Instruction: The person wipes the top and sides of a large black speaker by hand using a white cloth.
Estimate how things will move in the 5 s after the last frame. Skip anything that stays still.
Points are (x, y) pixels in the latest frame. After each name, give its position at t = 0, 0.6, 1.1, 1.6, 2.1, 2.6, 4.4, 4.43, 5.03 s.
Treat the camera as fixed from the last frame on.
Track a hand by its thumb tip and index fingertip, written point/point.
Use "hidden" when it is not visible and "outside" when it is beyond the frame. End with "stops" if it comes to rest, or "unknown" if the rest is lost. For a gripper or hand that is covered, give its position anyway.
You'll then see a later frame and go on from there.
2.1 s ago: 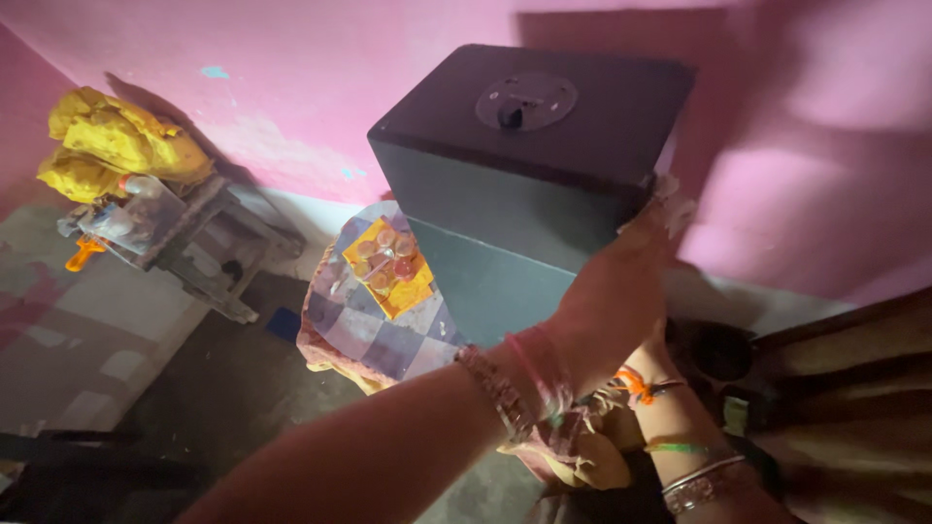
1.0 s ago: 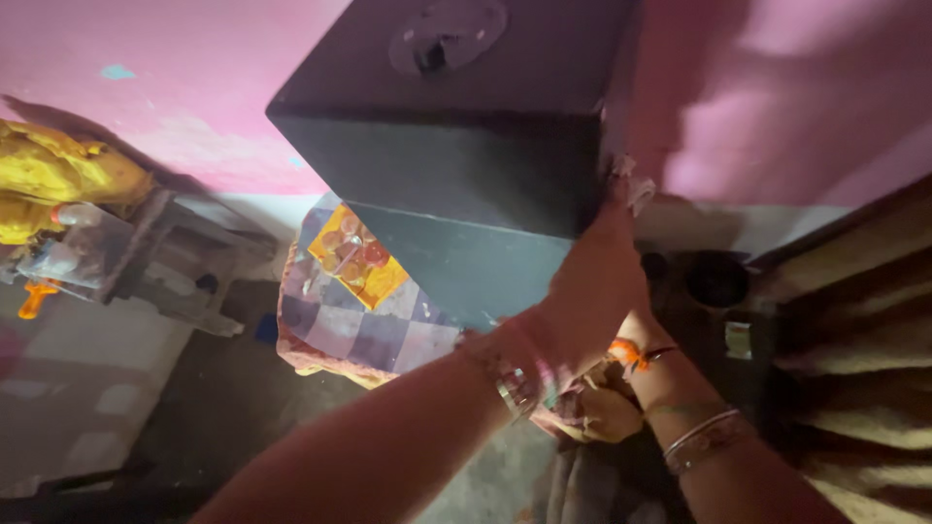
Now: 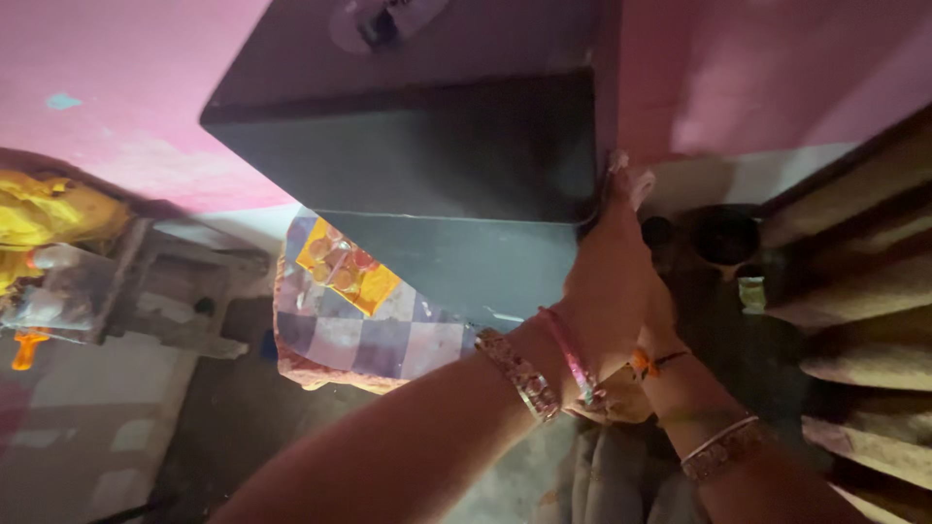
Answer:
white cloth: (635, 182) (634, 254) (642, 194) (639, 257) (649, 169) (653, 197) (637, 220) (635, 216) outside
left hand: (608, 291)/(605, 239) (661, 327)/(652, 298) (594, 201)/(646, 179) (654, 339)/(648, 292) (645, 156)/(667, 157) (641, 191)/(661, 194) (691, 301)/(665, 270) (684, 297)/(660, 265) (544, 46)/outside
right hand: (625, 209)/(619, 236) (633, 218)/(626, 245) (643, 216)/(634, 243) (641, 228)/(634, 254) (660, 166)/(651, 198) (657, 162)/(649, 197) (602, 242)/(617, 231) (609, 222)/(621, 224) (560, 25)/(521, 24)

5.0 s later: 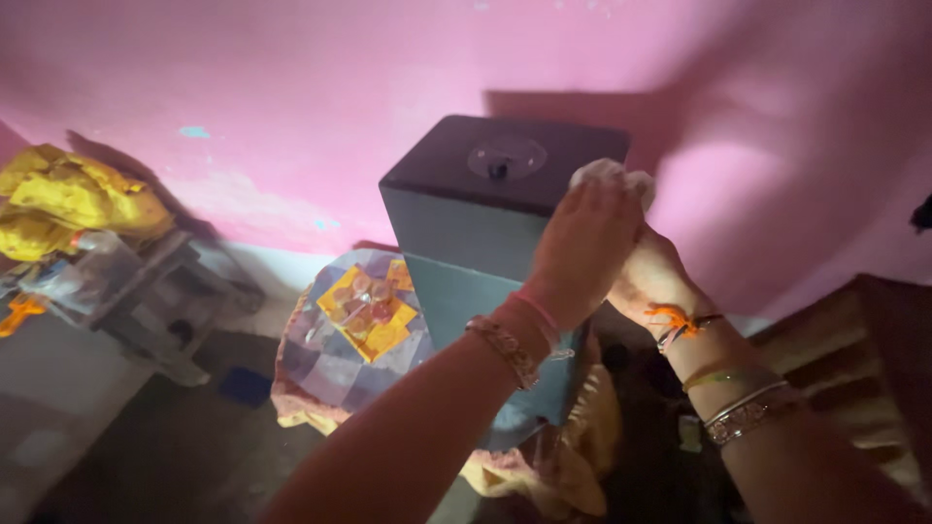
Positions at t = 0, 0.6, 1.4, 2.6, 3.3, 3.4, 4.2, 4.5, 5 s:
white cloth: (615, 180) (515, 162) (465, 166) (408, 138) (569, 134) (580, 137) (469, 166) (416, 167) (459, 181)
left hand: (623, 232)/(628, 192) (450, 199)/(467, 163) (422, 191)/(434, 165) (412, 170)/(393, 134) (565, 162)/(565, 140) (579, 167)/(576, 144) (432, 183)/(443, 154) (370, 210)/(374, 151) (414, 228)/(418, 167)
right hand: (620, 221)/(600, 214) (486, 175)/(508, 147) (450, 188)/(468, 158) (403, 159)/(401, 133) (559, 167)/(559, 133) (571, 172)/(574, 136) (444, 185)/(464, 160) (399, 199)/(398, 161) (438, 214)/(456, 175)

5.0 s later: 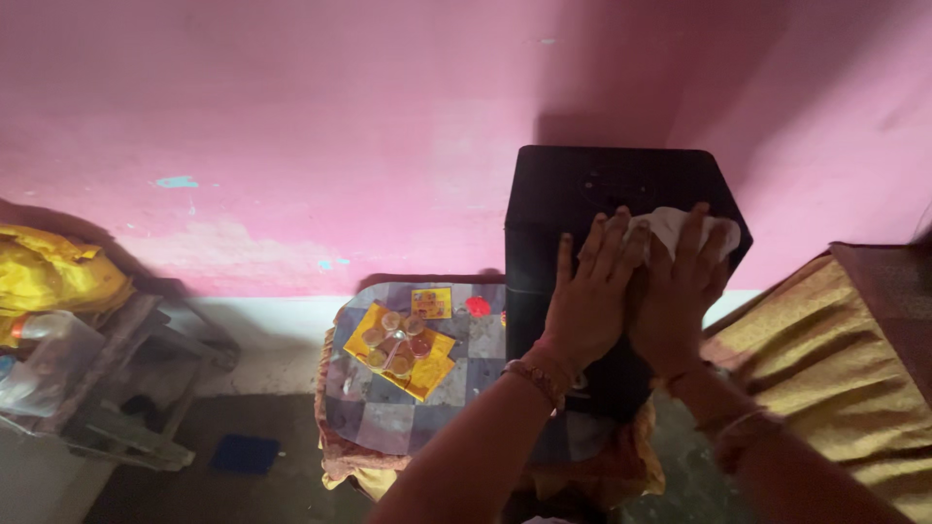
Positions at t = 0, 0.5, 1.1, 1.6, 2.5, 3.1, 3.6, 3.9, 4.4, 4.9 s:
white cloth: (673, 233) (546, 252) (652, 268) (605, 334) (626, 374) (588, 301) (627, 356) (683, 324) (660, 359) (638, 356)
left hand: (621, 283)/(636, 225) (524, 293)/(513, 245) (654, 300)/(659, 257) (613, 368)/(586, 328) (615, 385)/(580, 355) (566, 317)/(521, 300) (613, 382)/(589, 361) (664, 356)/(624, 332) (632, 365)/(579, 368) (589, 362)/(580, 356)
right hand: (633, 264)/(650, 225) (535, 288)/(536, 255) (657, 298)/(665, 260) (616, 353)/(612, 334) (615, 403)/(608, 364) (578, 333)/(567, 308) (645, 383)/(622, 360) (680, 361)/(675, 327) (672, 390)/(660, 360) (646, 381)/(628, 354)

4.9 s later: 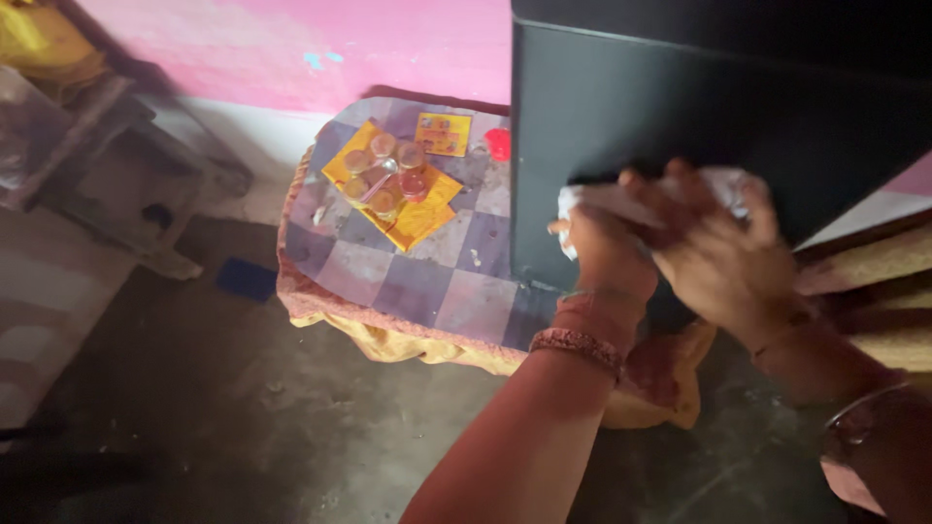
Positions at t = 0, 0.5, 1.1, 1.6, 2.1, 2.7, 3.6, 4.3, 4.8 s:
white cloth: (652, 202) (570, 253) (628, 265) (633, 271) (648, 307) (718, 258) outside outside outside
left hand: (578, 205)/(575, 204) (524, 251)/(512, 261) (621, 283)/(574, 263) (635, 265)/(560, 266) (647, 323)/(630, 317) (714, 280)/(727, 269) outside outside outside
right hand: (649, 235)/(630, 187) (579, 275)/(547, 244) (646, 306)/(641, 269) (651, 306)/(649, 270) (654, 339)/(630, 305) (782, 329)/(761, 284) outside outside outside

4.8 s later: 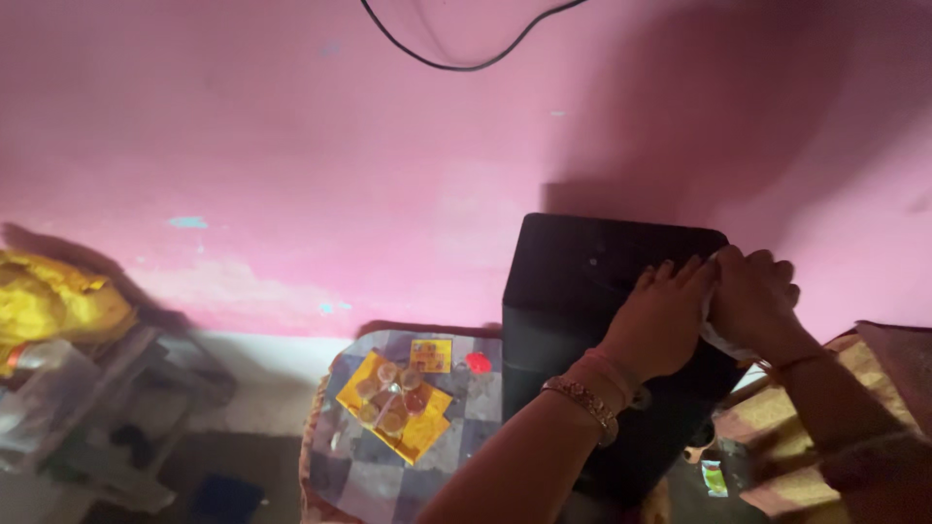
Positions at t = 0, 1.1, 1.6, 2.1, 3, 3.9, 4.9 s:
white cloth: (717, 313) (584, 226) (719, 224) (687, 256) (579, 275) (549, 276) (684, 241)
left hand: (692, 314)/(710, 259) (586, 269)/(562, 221) (714, 258)/(693, 217) (659, 296)/(666, 254) (596, 317)/(579, 268) (551, 309)/(548, 271) (682, 273)/(667, 235)
right hand: (699, 306)/(721, 261) (584, 254)/(580, 212) (714, 257)/(720, 220) (678, 286)/(700, 246) (592, 300)/(575, 263) (558, 301)/(560, 263) (687, 271)/(693, 256)

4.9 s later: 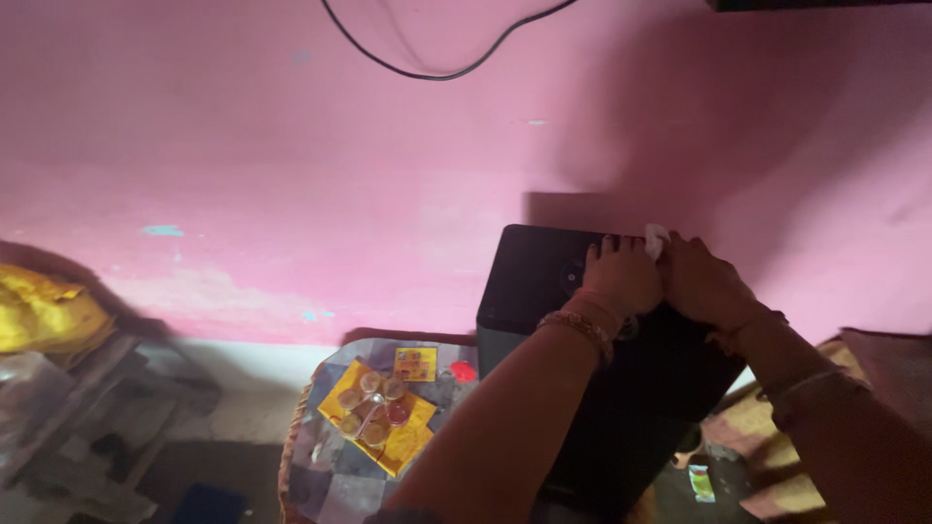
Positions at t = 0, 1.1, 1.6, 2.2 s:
white cloth: (655, 242) (518, 279) (608, 312) (725, 343)
left hand: (653, 273)/(639, 235) (502, 318)/(508, 276) (587, 339)/(601, 290) (684, 354)/(720, 317)
right hand: (659, 271)/(665, 256) (516, 304)/(533, 273) (616, 328)/(617, 293) (730, 369)/(744, 342)

